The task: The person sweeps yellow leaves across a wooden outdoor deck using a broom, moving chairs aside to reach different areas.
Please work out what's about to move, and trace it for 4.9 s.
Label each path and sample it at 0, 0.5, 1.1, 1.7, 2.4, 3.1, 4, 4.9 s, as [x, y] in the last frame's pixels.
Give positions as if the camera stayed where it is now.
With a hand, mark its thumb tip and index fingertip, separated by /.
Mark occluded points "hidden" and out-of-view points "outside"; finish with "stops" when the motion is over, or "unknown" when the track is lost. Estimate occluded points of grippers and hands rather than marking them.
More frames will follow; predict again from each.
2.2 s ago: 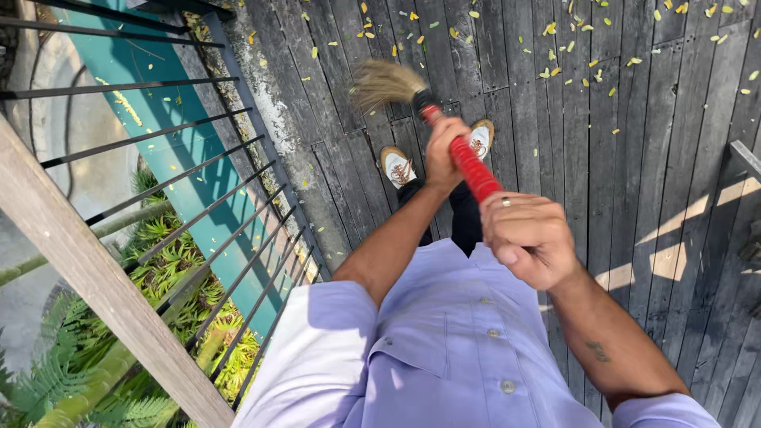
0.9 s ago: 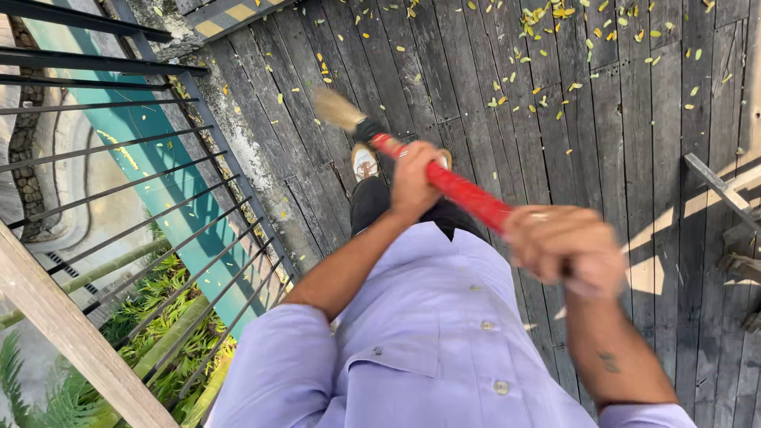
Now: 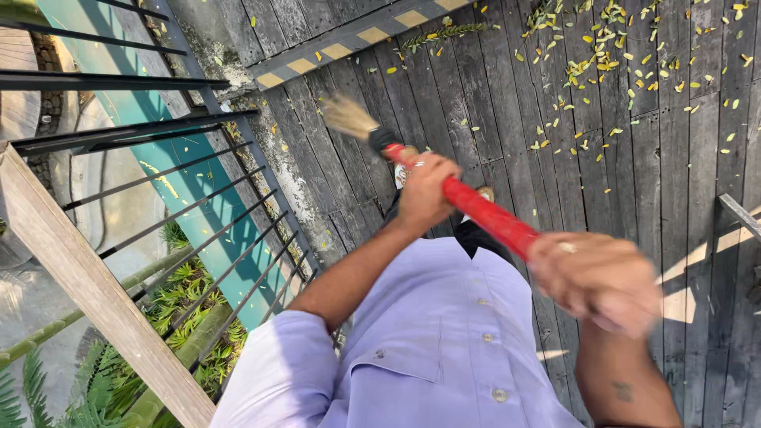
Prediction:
straw broom with red handle: [442, 185] [559, 105] [389, 154] [574, 181] [597, 125] [497, 109] [560, 116] [584, 80]
left hand: [455, 195]/[454, 177] [558, 135]/[568, 120] [402, 164]/[401, 156] [572, 194]/[583, 182] [592, 138]/[602, 123] [487, 122]/[490, 113] [530, 141]/[533, 132] [550, 103]/[555, 94]
right hand: [587, 302]/[581, 311] [533, 215]/[546, 230] [488, 181]/[478, 211] [744, 317]/[688, 332] [676, 261]/[642, 289] [606, 151]/[598, 184] [702, 126]/[694, 160] [744, 97]/[726, 132]

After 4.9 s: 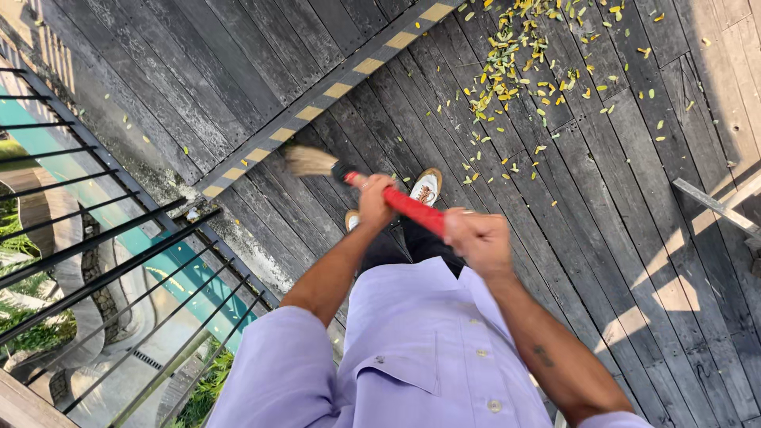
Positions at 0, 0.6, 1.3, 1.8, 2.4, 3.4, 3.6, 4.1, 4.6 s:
straw broom with red handle: [386, 194] [524, 229] [459, 296] [434, 348] [449, 399] [547, 390] [599, 390] [618, 348] [658, 388]
left hand: [402, 191]/[400, 185] [533, 236]/[538, 223] [492, 279]/[487, 271] [448, 323]/[448, 325] [440, 370]/[448, 367] [507, 346]/[515, 345] [553, 345]/[560, 343] [556, 322]/[570, 322] [580, 360]/[598, 360]
right hand: [462, 221]/[465, 246] [674, 354]/[660, 380] [421, 425]/outside outside outside outside outside outside outside

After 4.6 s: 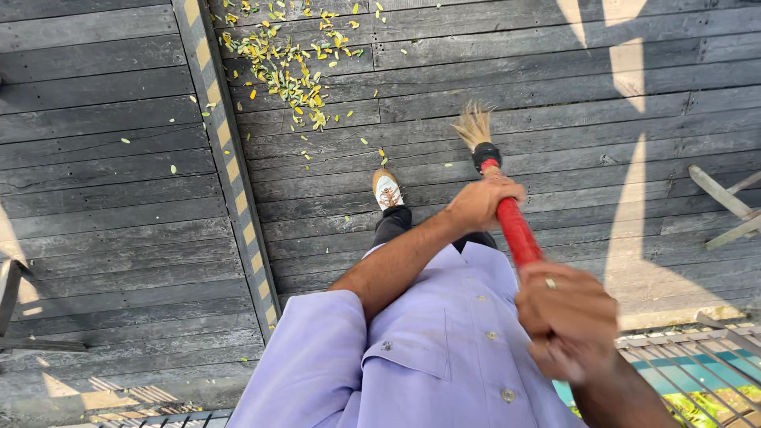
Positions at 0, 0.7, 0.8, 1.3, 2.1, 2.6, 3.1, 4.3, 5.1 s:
straw broom with red handle: [503, 200] [518, 115] [485, 97] outside outside outside outside [329, 100] [289, 103]
left hand: [505, 212]/[510, 199] [508, 150]/[514, 133] [482, 130]/[484, 116] [531, 32]/[533, 18] outside outside outside [363, 89]/[352, 88] [327, 94]/[314, 87]
right hand: [528, 338]/[544, 333] [569, 194]/[571, 208] [622, 159]/[604, 179] [626, 14]/[635, 49] outside outside outside outside/[354, 1] outside

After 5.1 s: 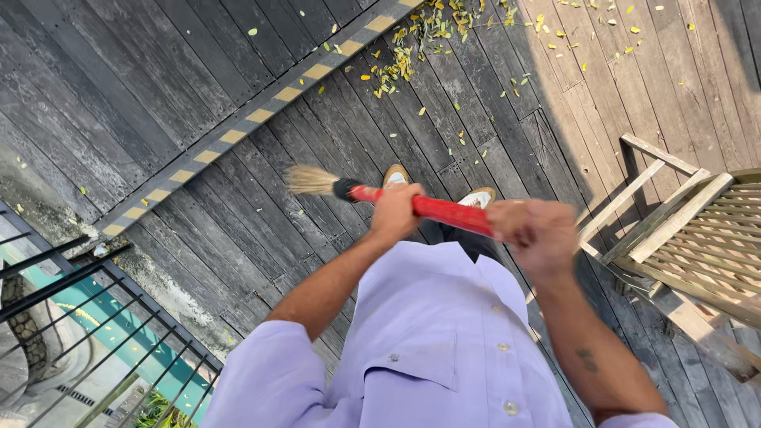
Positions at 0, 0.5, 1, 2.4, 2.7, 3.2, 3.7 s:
straw broom with red handle: [410, 204] [573, 54] [387, 188] [605, 227] [550, 229] [597, 284] [631, 224]
left hand: [425, 207]/[425, 196] [574, 74]/[586, 60] [403, 199]/[402, 189] [583, 242]/[595, 230] [529, 241]/[543, 234] [556, 286]/[575, 285] [587, 235]/[606, 231]
right hand: [547, 214]/[540, 245] [607, 149]/[592, 173] [496, 192]/[498, 229] [709, 392]/[674, 397] [611, 311]/[603, 326] outside/[672, 415] [736, 401]/[681, 387]

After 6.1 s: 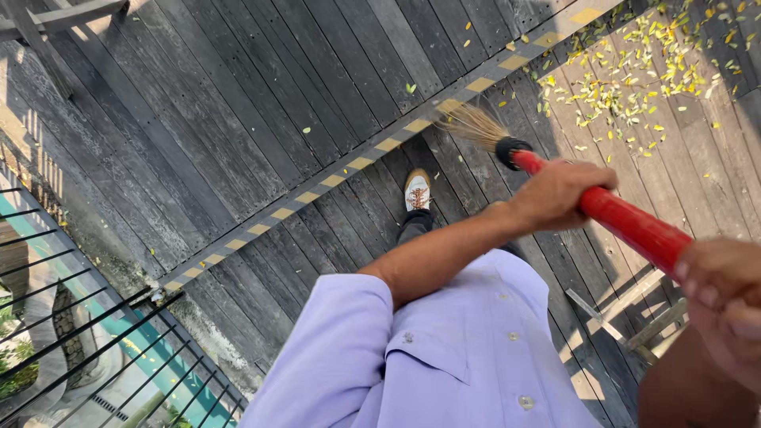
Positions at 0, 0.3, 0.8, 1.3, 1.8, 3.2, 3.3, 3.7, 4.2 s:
straw broom with red handle: [577, 195] [522, 200] [516, 162] [565, 168] outside outside outside [456, 191] [489, 296]
left hand: [587, 206]/[600, 190] [526, 210]/[533, 193] [521, 164]/[524, 154] [554, 175]/[569, 159] [719, 164]/[742, 153] [739, 161]/[759, 142] [759, 175]/outside [475, 196]/[471, 188] [498, 300]/[497, 290]

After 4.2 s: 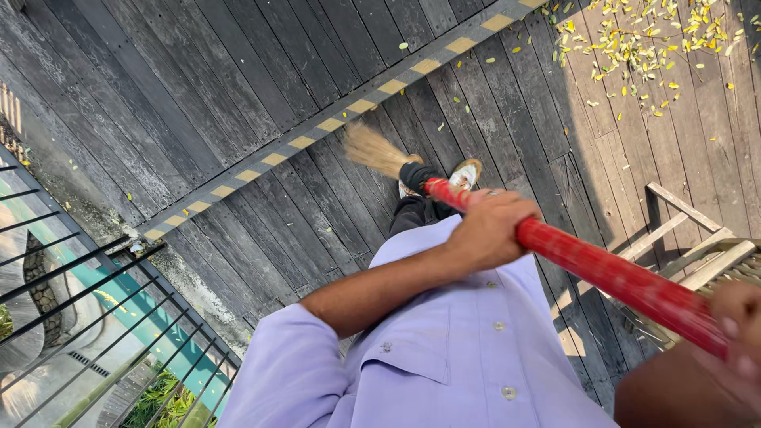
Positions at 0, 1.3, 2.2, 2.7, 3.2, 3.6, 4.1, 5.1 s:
straw broom with red handle: [517, 229] [644, 157] [602, 75] [88, 74] outside [5, 38] outside outside
left hand: [527, 235]/[528, 223] [614, 173]/[624, 165] [568, 87]/[565, 72] [116, 25]/[101, 33] outside outside outside outside

